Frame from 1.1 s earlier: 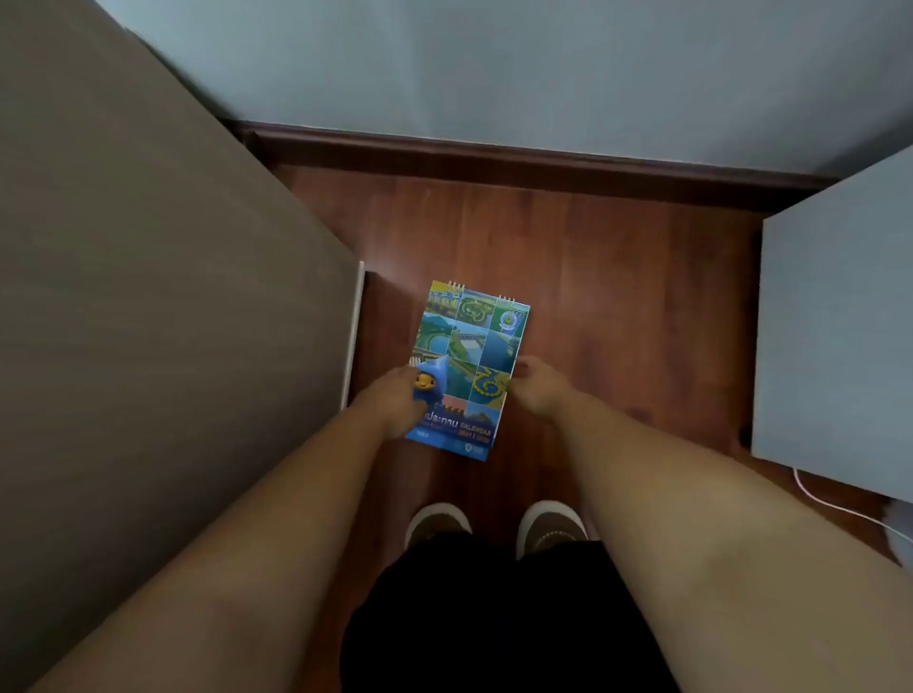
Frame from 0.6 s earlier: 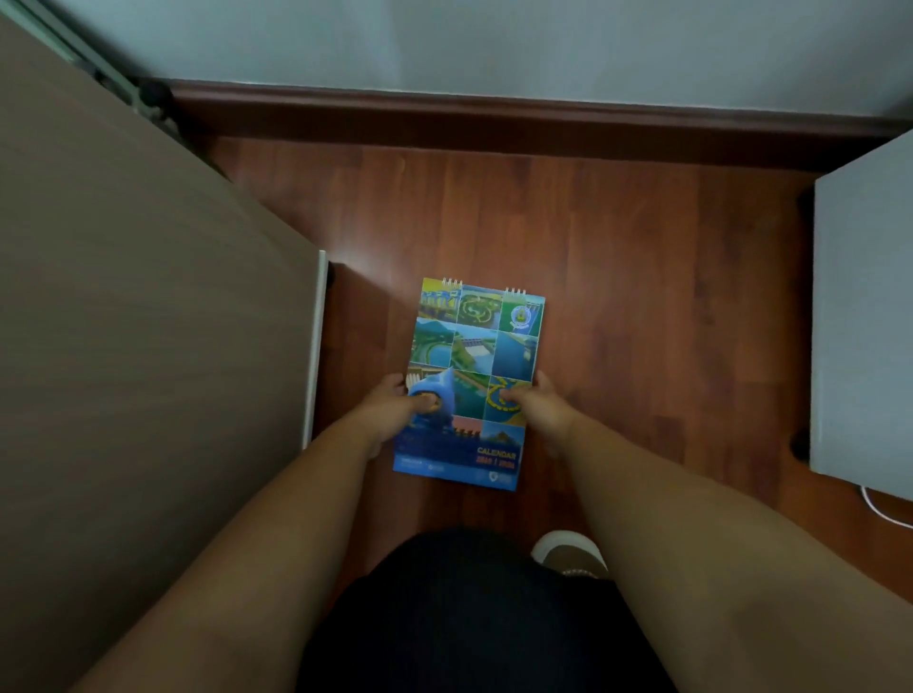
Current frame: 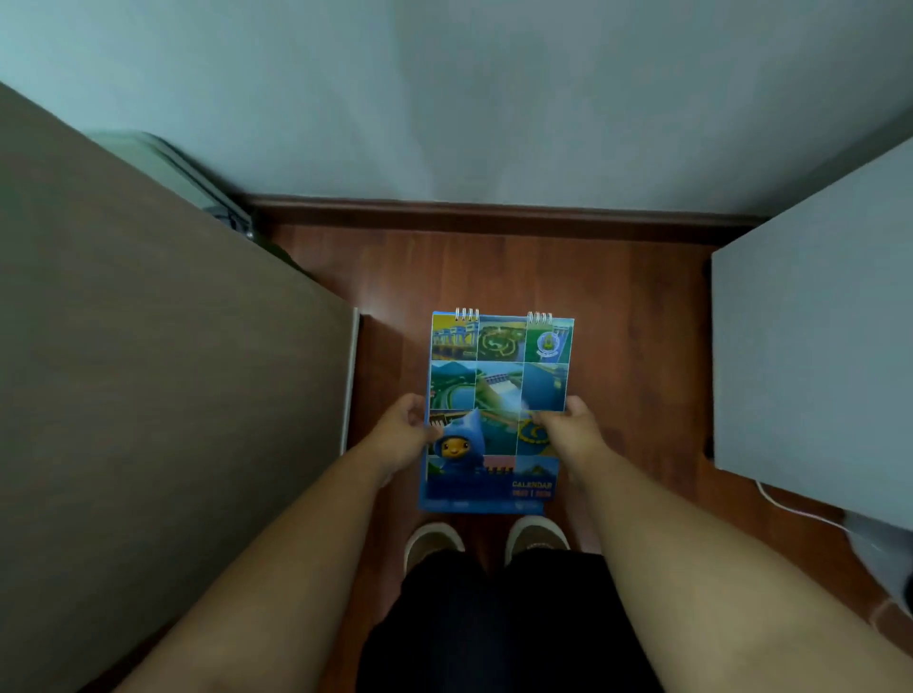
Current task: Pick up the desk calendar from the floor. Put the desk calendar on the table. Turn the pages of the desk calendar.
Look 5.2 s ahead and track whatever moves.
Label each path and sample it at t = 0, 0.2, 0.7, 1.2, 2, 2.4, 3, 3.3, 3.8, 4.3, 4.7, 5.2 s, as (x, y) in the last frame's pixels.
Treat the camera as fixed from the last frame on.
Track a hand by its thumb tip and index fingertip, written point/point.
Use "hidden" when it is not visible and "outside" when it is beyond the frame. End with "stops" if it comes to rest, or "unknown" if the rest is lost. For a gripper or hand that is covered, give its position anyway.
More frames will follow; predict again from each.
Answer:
blue spiral-bound desk calendar: (496, 410) (496, 461) hidden hidden hidden hidden hidden hidden hidden hidden hidden hidden
left hand: (442, 429)/(433, 411) (430, 461)/(404, 442) unknown
right hand: (536, 418)/(540, 413) (553, 425)/(561, 428) unknown

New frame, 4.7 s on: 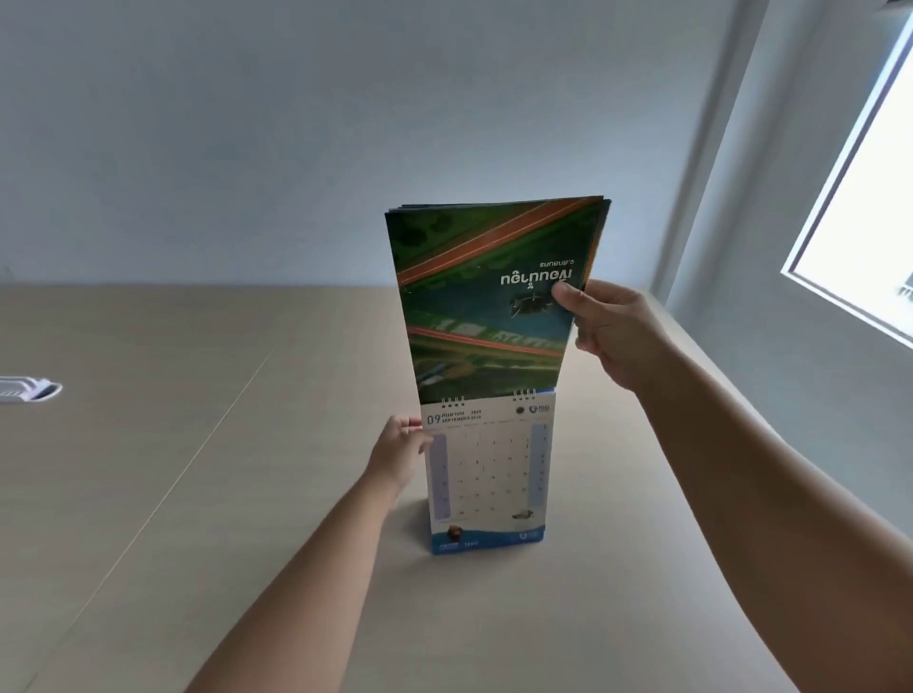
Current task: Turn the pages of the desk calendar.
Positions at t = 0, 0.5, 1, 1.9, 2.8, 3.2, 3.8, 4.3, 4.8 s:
left hand: (434, 432)/(428, 432) (447, 408)/(436, 388) (408, 386)/(425, 379) (436, 376)/(447, 397) (450, 386)/(460, 419) (447, 388)/(422, 365) (429, 349)/(428, 337) (419, 400)/(429, 372) (422, 404)/(451, 419)
right hand: (558, 286)/(554, 309) (565, 277)/(581, 258) (662, 252)/(576, 292) (562, 398)/(554, 431) (549, 369)/(554, 385) (539, 376)/(540, 362) (540, 349)/(537, 368) (568, 359)/(552, 365) (551, 416)/(547, 414)

